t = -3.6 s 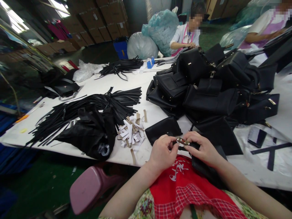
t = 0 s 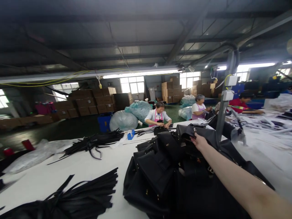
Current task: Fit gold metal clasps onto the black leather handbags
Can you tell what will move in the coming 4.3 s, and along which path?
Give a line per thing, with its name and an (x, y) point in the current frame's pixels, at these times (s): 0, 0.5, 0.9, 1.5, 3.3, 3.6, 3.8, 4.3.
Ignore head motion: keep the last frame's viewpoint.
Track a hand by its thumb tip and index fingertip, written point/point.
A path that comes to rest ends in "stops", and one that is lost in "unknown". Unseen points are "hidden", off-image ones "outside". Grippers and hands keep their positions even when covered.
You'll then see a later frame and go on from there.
black leather handbag with gold clasp: (195, 135) (211, 162) outside hidden (190, 133) (187, 140) stops

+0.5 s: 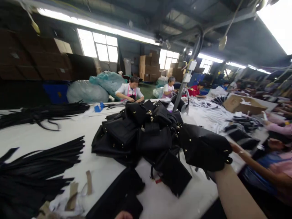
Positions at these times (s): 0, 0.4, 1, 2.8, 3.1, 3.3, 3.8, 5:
black leather handbag with gold clasp: (160, 120) (166, 141) (182, 201) (152, 103) (150, 108) stops
black leather handbag with gold clasp: (120, 196) (120, 196) (120, 196) (120, 196) (120, 196) (120, 196) (118, 202) hidden

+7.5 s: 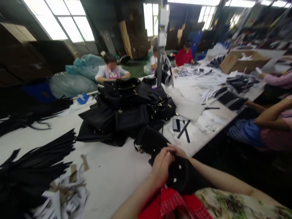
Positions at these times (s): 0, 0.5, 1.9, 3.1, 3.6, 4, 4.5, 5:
black leather handbag with gold clasp: (182, 175) (203, 159) (193, 170) hidden hidden hidden (206, 156) (210, 161)
left hand: (173, 159)/(175, 155) (182, 151)/(177, 139) (170, 135)/(177, 139) unknown
right hand: (166, 147)/(165, 152) (187, 136)/(195, 151) (180, 144)/(177, 147) (175, 126)/(173, 128) unknown

